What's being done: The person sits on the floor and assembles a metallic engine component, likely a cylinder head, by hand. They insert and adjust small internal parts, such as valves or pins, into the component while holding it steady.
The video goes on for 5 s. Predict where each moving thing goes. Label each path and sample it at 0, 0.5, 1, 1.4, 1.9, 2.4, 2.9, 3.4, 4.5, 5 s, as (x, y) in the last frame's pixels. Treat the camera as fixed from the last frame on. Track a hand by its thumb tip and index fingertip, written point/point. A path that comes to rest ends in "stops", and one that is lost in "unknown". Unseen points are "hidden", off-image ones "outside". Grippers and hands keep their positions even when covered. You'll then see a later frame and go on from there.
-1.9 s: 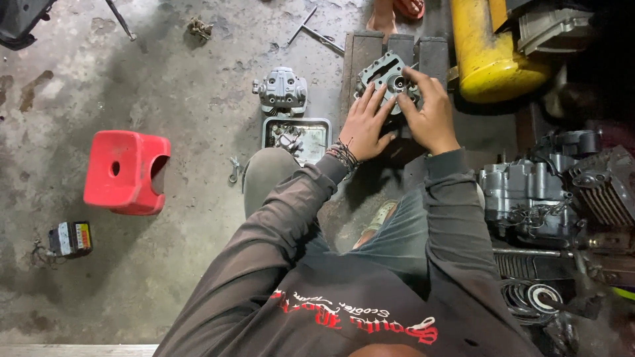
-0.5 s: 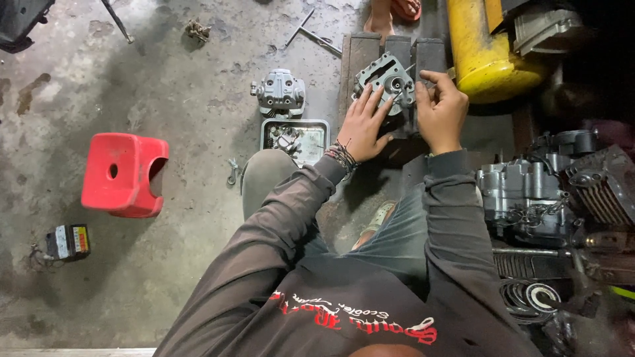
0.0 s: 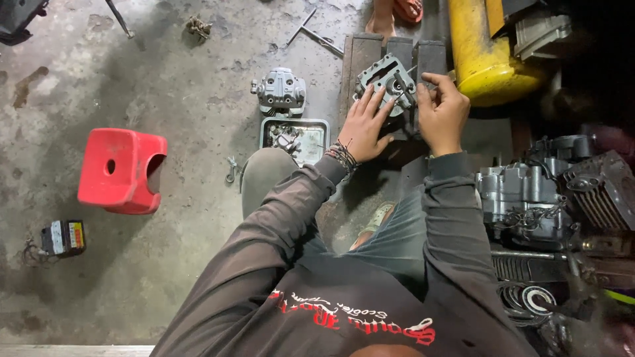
left hand: (391, 140)/(393, 98) (391, 139)/(393, 98) (391, 139)/(392, 97) (391, 139)/(392, 98) (391, 139)/(393, 97) (389, 139)/(390, 99) (391, 137)/(392, 99) (389, 140)/(391, 100) (385, 142)/(391, 100) (380, 148)/(389, 100)
right hand: (421, 85)/(422, 76) (419, 84)/(424, 73) (416, 87)/(418, 81) (418, 85)/(423, 72) (402, 92)/(410, 70) (420, 86)/(421, 75) (407, 91)/(411, 79) (398, 95)/(410, 67) (401, 102)/(404, 80) (418, 84)/(427, 107)

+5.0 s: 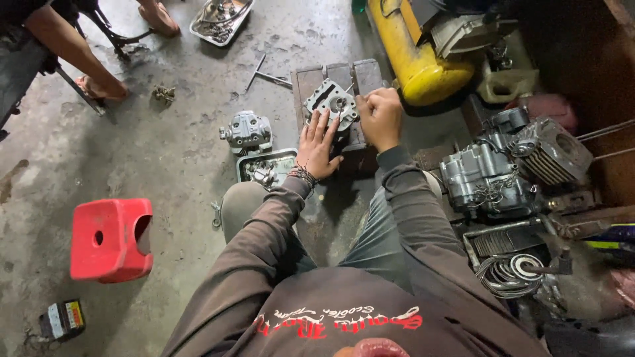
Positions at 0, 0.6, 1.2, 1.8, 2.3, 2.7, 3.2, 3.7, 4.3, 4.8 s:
right hand: (355, 98)/(368, 116) (352, 108)/(357, 109) (347, 106)/(360, 120) (352, 110)/(351, 106) (346, 106)/(349, 100) (337, 111)/(338, 85) (346, 115)/(347, 97) (343, 123)/(348, 106) (353, 118)/(363, 88) (349, 119)/(357, 102)

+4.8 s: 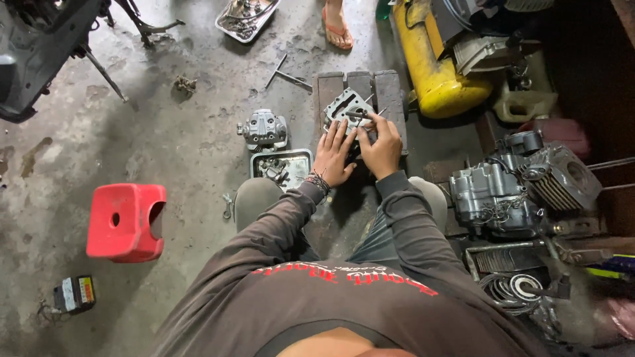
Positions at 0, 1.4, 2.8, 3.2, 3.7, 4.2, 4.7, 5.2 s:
left hand: (354, 166)/(355, 127) (353, 133)/(350, 116) (348, 124)/(347, 117) (344, 112)/(341, 109) (344, 115)/(343, 102) (322, 100)/(327, 94) (328, 102)/(334, 93) (330, 103)/(336, 94)
right hand: (357, 130)/(366, 115) (365, 112)/(361, 101) (353, 102)/(351, 85) (354, 112)/(354, 101) (368, 104)/(367, 90) stops

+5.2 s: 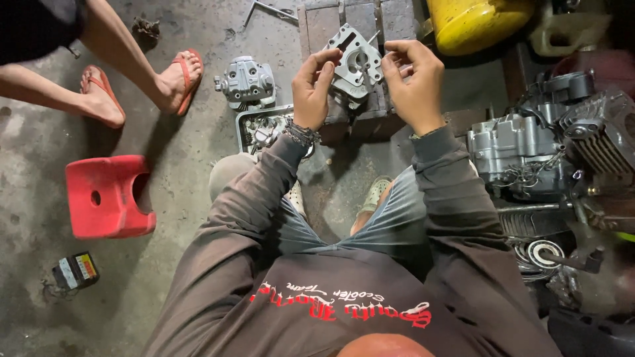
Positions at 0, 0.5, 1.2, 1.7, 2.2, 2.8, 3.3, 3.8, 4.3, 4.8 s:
left hand: (331, 66)/(338, 52) (332, 69)/(340, 53) (332, 70)/(337, 55) (333, 73)/(339, 57) (340, 74)/(345, 55) (339, 72)/(344, 53) (343, 69)/(348, 52) stops

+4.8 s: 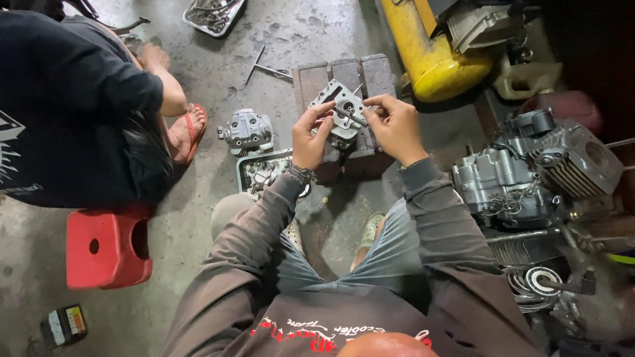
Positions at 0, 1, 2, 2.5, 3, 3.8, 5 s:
left hand: (332, 118)/(334, 102) (329, 119)/(327, 100) (331, 119)/(331, 101) (334, 120)/(333, 103) (343, 127)/(340, 105) (329, 118)/(333, 104) (334, 120)/(336, 109)
right hand: (366, 112)/(364, 106) (367, 120)/(367, 103) (368, 119)/(370, 102) (364, 118)/(368, 98) (349, 132)/(351, 103) (348, 115)/(361, 116) (351, 114)/(346, 111)

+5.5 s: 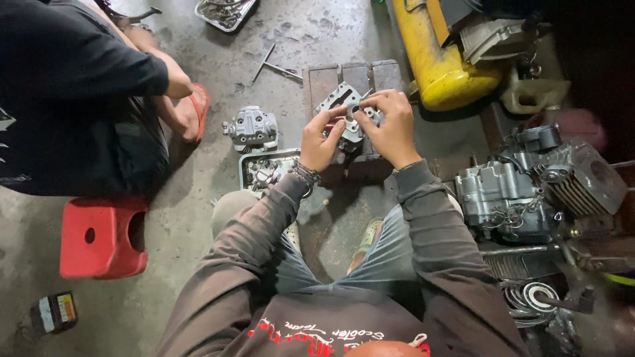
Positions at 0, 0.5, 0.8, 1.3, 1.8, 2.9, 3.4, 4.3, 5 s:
left hand: (344, 121)/(346, 106) (350, 127)/(349, 107) (353, 128)/(351, 111) (349, 137)/(352, 122) (350, 131)/(349, 121) (358, 141)/(353, 114) stops

